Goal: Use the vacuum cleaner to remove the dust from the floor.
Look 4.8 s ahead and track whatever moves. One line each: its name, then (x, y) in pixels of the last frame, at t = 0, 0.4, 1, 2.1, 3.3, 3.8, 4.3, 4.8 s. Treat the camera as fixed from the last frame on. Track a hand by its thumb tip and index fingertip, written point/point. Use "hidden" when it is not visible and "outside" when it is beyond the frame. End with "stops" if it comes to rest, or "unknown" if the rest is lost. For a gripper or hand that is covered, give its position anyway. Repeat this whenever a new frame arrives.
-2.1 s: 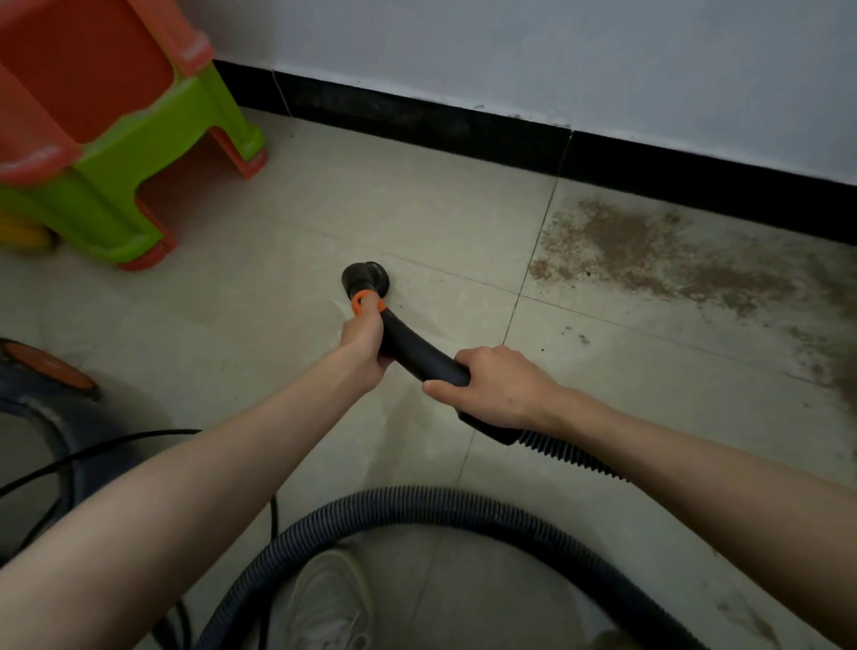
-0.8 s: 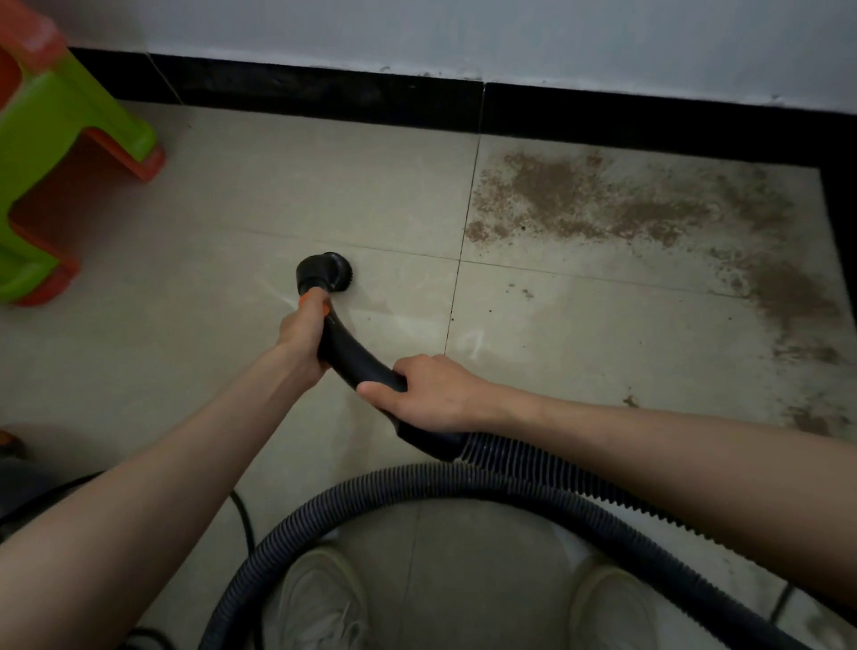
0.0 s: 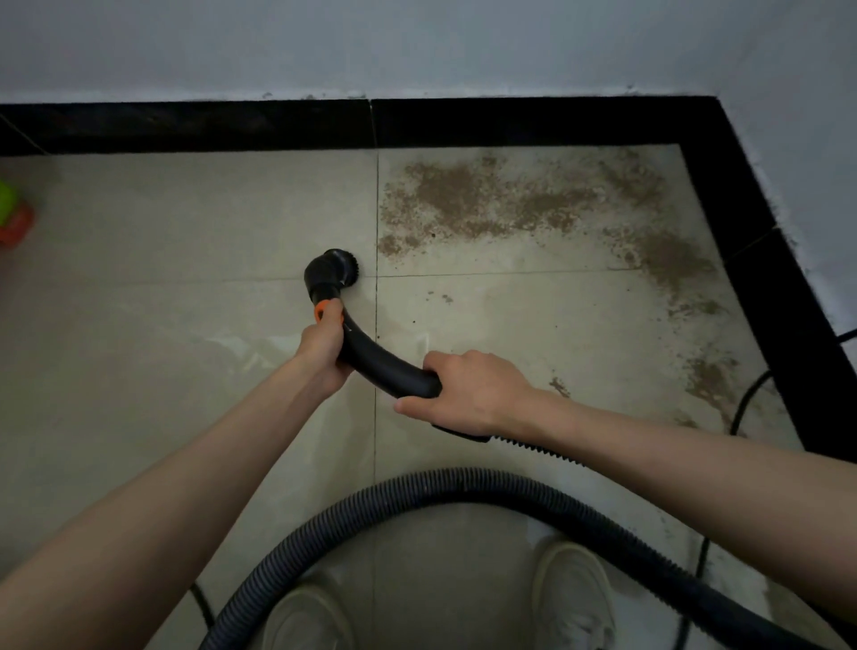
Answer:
black vacuum hose handle with orange tab and round brush nozzle: (368, 358) (396, 340) (411, 276) (412, 206) (388, 228) (447, 225) (519, 223) (592, 226)
left hand: (342, 302)/(349, 321) (374, 285)/(375, 304) (393, 225)/(387, 242) (388, 166)/(388, 192) (365, 189)/(367, 214) (432, 193)/(437, 212) (507, 182)/(499, 208) (587, 185)/(570, 208)
right hand: (393, 394)/(425, 383) (425, 372)/(451, 369) (431, 302)/(454, 314) (422, 219)/(440, 229) (406, 254)/(442, 255) (460, 257)/(494, 261) (531, 249)/(558, 262) (602, 254)/(624, 273)

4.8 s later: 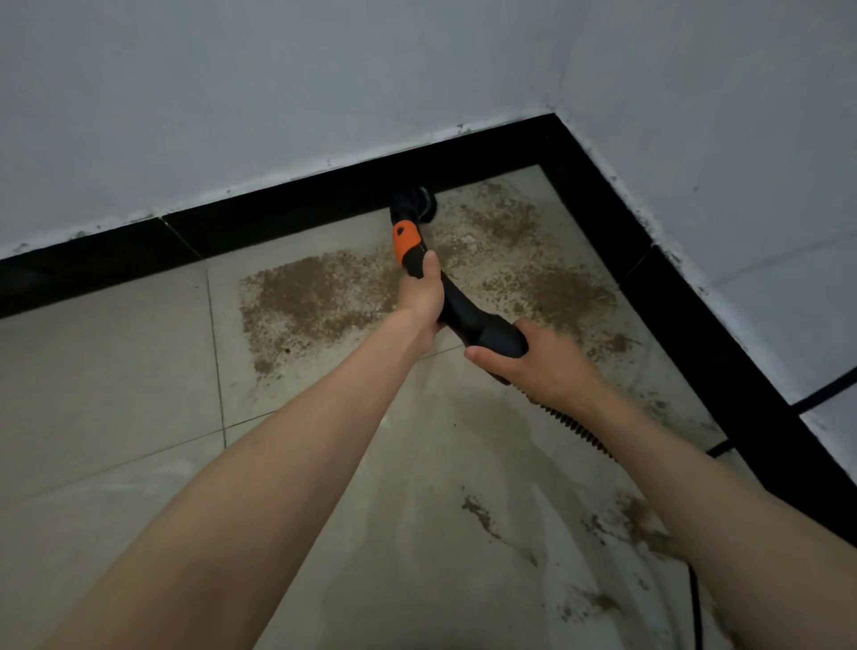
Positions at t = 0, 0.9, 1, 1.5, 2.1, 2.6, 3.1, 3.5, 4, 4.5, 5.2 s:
black vacuum hose handle with orange tab and round brush nozzle: (453, 304) (535, 272) (540, 268) (541, 265) (558, 278) (439, 251) (142, 382) (189, 414) (236, 401) (236, 400) (283, 385)
left hand: (432, 257)/(431, 278) (526, 225)/(517, 249) (533, 217)/(520, 238) (535, 217)/(527, 237) (555, 229)/(540, 248) (423, 159)/(411, 200) (81, 275)/(99, 301) (148, 366)/(175, 385) (188, 357)/(214, 369) (197, 357)/(221, 370) (248, 336)/(262, 350)
right hand: (464, 347)/(502, 352) (532, 305)/(557, 316) (536, 295)/(561, 310) (535, 290)/(565, 305) (558, 304)/(570, 332) (432, 299)/(462, 320) (110, 456)/(171, 442) (192, 476)/(257, 448) (237, 457)/(296, 425) (236, 458)/(298, 427) (284, 441)/(342, 423)

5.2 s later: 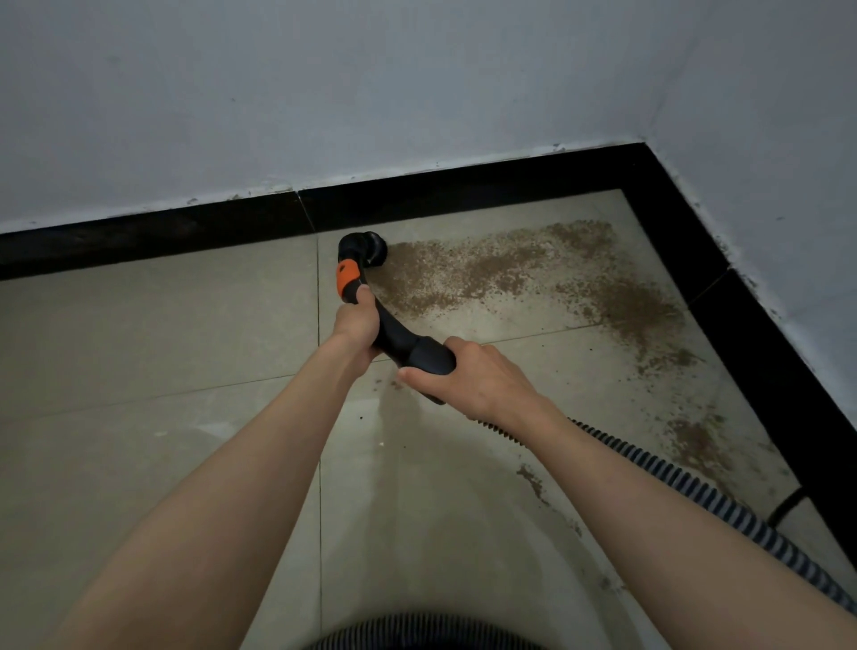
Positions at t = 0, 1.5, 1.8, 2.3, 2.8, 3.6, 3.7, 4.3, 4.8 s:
black vacuum hose handle with orange tab and round brush nozzle: (390, 332) (468, 323) (489, 323) (520, 316) (558, 309) (619, 291) (621, 288) (622, 269) (634, 290)
left hand: (364, 291)/(367, 308) (445, 276)/(440, 296) (465, 275)/(460, 295) (498, 267)/(491, 281) (538, 256)/(529, 276) (610, 240)/(592, 260) (612, 235)/(592, 257) (619, 228)/(600, 248) (636, 257)/(626, 273)
right hand: (397, 368)/(437, 368) (479, 357)/(510, 371) (501, 359)/(532, 373) (533, 350)/(561, 365) (567, 340)/(593, 357) (623, 318)/(637, 343) (623, 315)/(639, 339) (617, 285)/(630, 307) (623, 313)/(643, 337)

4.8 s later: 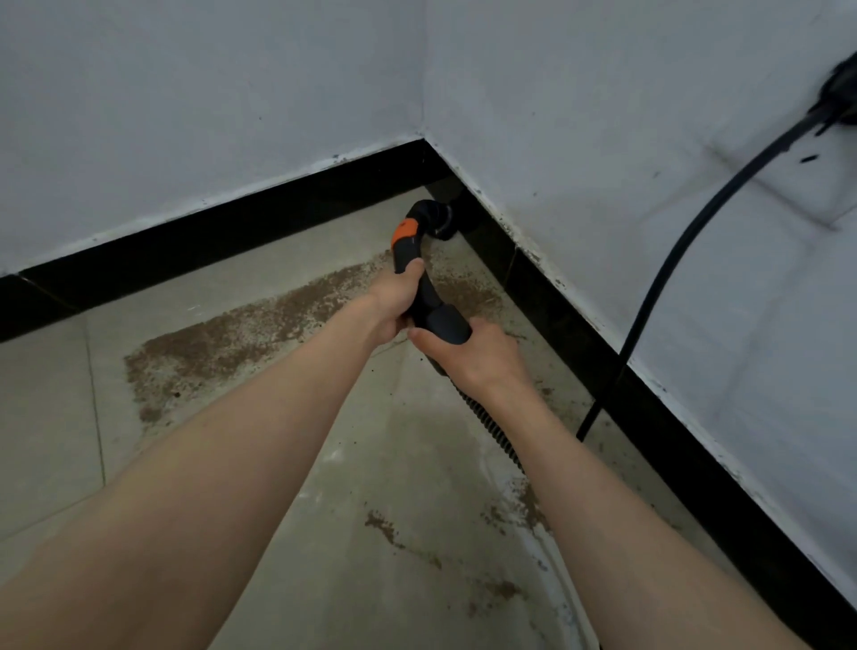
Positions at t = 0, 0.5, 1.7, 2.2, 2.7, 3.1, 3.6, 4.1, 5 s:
black vacuum hose handle with orange tab and round brush nozzle: (423, 298) (268, 324) (61, 547) (73, 507) (91, 485) (124, 468) (155, 453) (206, 434) (292, 399)
left hand: (420, 262)/(420, 279) (245, 250)/(273, 280) (18, 485)/(82, 493) (36, 443)/(91, 457) (58, 422)/(107, 438) (97, 408)/(137, 425) (128, 393)/(162, 410) (177, 374)/(202, 395) (261, 339)/(275, 359)
right hand: (407, 329)/(444, 343) (255, 388)/(325, 380) (66, 638)/(155, 567) (74, 586)/(159, 532) (86, 562)/(170, 517) (127, 543)/(203, 504) (161, 522)/(233, 491) (214, 500)/(282, 476) (300, 461)/(357, 446)

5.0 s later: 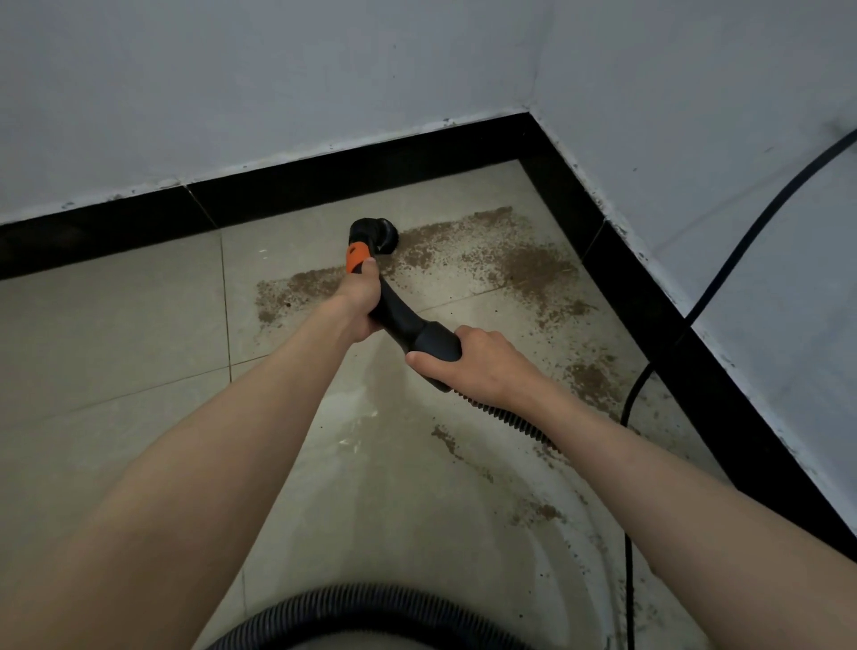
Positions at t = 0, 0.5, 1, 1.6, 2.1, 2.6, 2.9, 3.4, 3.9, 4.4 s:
black vacuum hose handle with orange tab and round brush nozzle: (394, 312) (424, 305) (460, 293) (513, 274) (529, 280) (542, 301) (511, 277) (273, 356) (213, 422) (228, 392)
left hand: (374, 261)/(376, 284) (406, 253)/(407, 276) (443, 239)/(440, 262) (500, 217)/(495, 243) (520, 223)/(513, 248) (538, 244)/(534, 267) (503, 216)/(505, 247) (255, 286)/(280, 324) (187, 361)/(220, 389) (204, 336)/(227, 358)
right hand: (404, 352)/(444, 358) (436, 344)/(472, 352) (469, 330)/(504, 344) (517, 306)/(542, 329) (530, 311)/(551, 337) (542, 337)/(571, 365) (510, 321)/(547, 342) (281, 419)/(344, 399) (214, 482)/(285, 452) (227, 443)/(289, 428)

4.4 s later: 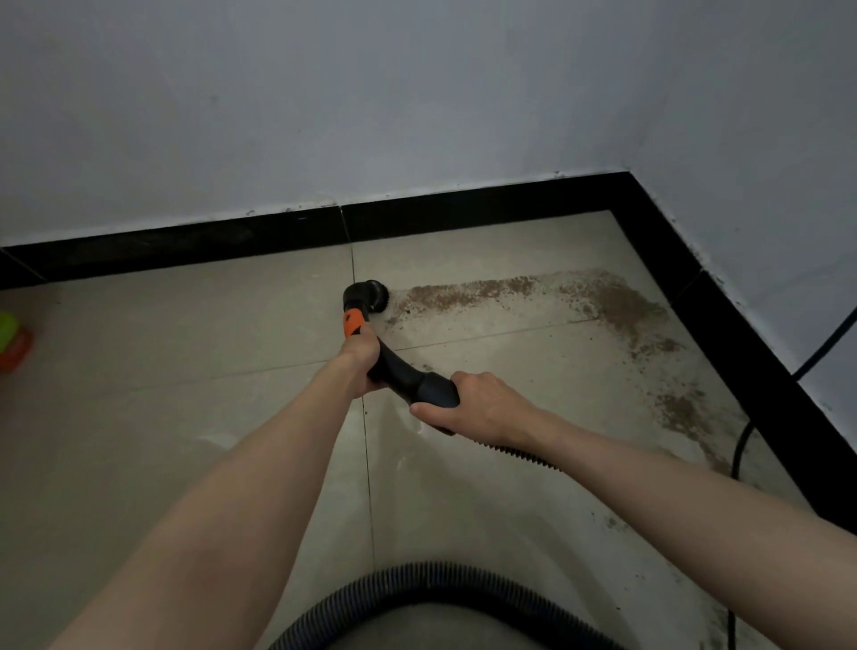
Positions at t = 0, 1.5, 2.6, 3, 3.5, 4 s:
black vacuum hose handle with orange tab and round brush nozzle: (392, 370) (488, 349) (580, 335) (613, 334) (643, 338) (662, 353)
left hand: (371, 325)/(376, 346) (475, 305)/(472, 326) (561, 289)/(558, 313) (599, 287)/(591, 307) (633, 289)/(619, 307) (653, 303)/(635, 317)
right hand: (410, 405)/(447, 404) (508, 384)/(544, 396) (608, 367)/(630, 382) (634, 366)/(656, 386) (661, 369)/(680, 397) (680, 386)/(704, 416)

